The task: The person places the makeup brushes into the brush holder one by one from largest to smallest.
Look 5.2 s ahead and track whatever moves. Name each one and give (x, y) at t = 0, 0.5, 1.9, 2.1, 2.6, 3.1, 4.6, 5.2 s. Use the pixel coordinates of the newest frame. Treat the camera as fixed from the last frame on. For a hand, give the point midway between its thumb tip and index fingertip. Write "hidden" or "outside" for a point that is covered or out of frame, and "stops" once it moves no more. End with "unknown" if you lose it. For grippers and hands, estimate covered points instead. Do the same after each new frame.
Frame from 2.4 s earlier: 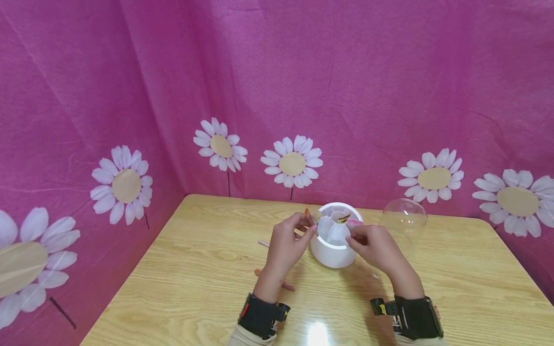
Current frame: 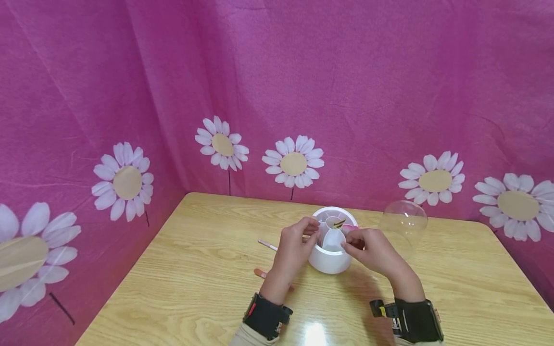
brown makeup brush with orange bristles: (271, 279) (271, 279) (266, 280) (266, 281) (268, 275) (307, 232) (316, 240) (320, 239)
left hand: (322, 226) (304, 218) (274, 258) (274, 258) (277, 256) (308, 220) (320, 240) (325, 230)

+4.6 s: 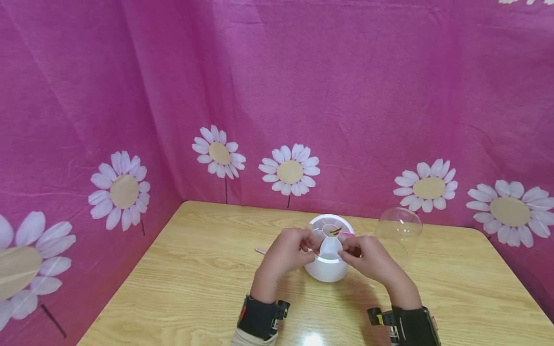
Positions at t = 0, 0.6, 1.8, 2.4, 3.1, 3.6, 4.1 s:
thin white makeup brush: (261, 252) (261, 252) (274, 258) (274, 267) (271, 256) (288, 229) (315, 239)
left hand: (316, 247) (321, 236) (279, 246) (277, 262) (271, 259) (294, 225) (319, 231)
right hand: (342, 253) (342, 252) (341, 253) (339, 250) (354, 233) (353, 247) (347, 243)

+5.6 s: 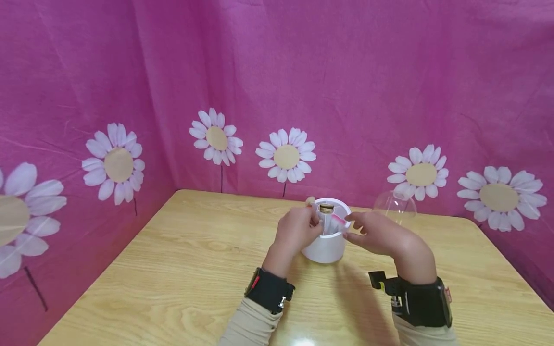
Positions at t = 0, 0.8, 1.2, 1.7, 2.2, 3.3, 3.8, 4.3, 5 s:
left hand: (320, 224) (311, 211) (313, 216) (314, 208) (312, 219) (307, 200) (310, 207) (310, 207) (312, 218)

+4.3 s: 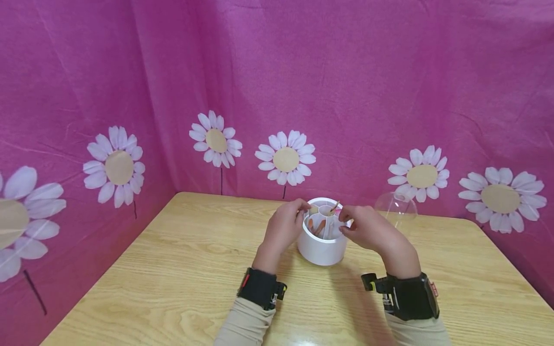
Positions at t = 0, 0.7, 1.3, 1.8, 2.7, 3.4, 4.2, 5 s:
left hand: (309, 209) (312, 221) (323, 230) (320, 227) (319, 225) (321, 229) (318, 232) (309, 223)

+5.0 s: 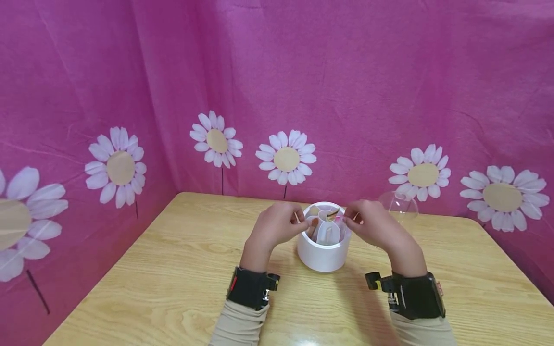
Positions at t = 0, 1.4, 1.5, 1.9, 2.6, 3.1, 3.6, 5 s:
left hand: (309, 222) (308, 223) (308, 223) (307, 222) (307, 222) (320, 216) (330, 217) (322, 217)

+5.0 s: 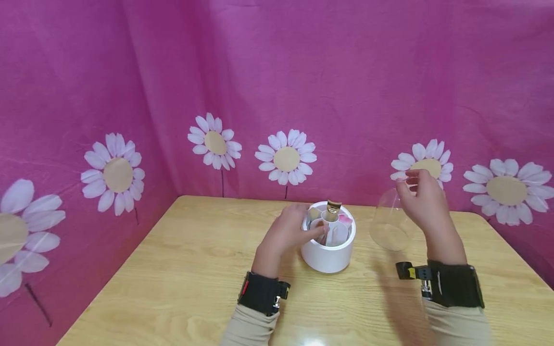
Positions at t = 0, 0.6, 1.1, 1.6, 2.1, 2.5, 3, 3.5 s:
clear dome lid: hidden (392, 198) (389, 205) (362, 203) (342, 202) (353, 203) (352, 203) (339, 205)
left hand: (324, 217) (325, 223) (323, 219) (327, 223) (326, 223) (321, 225) (319, 228) (314, 232)

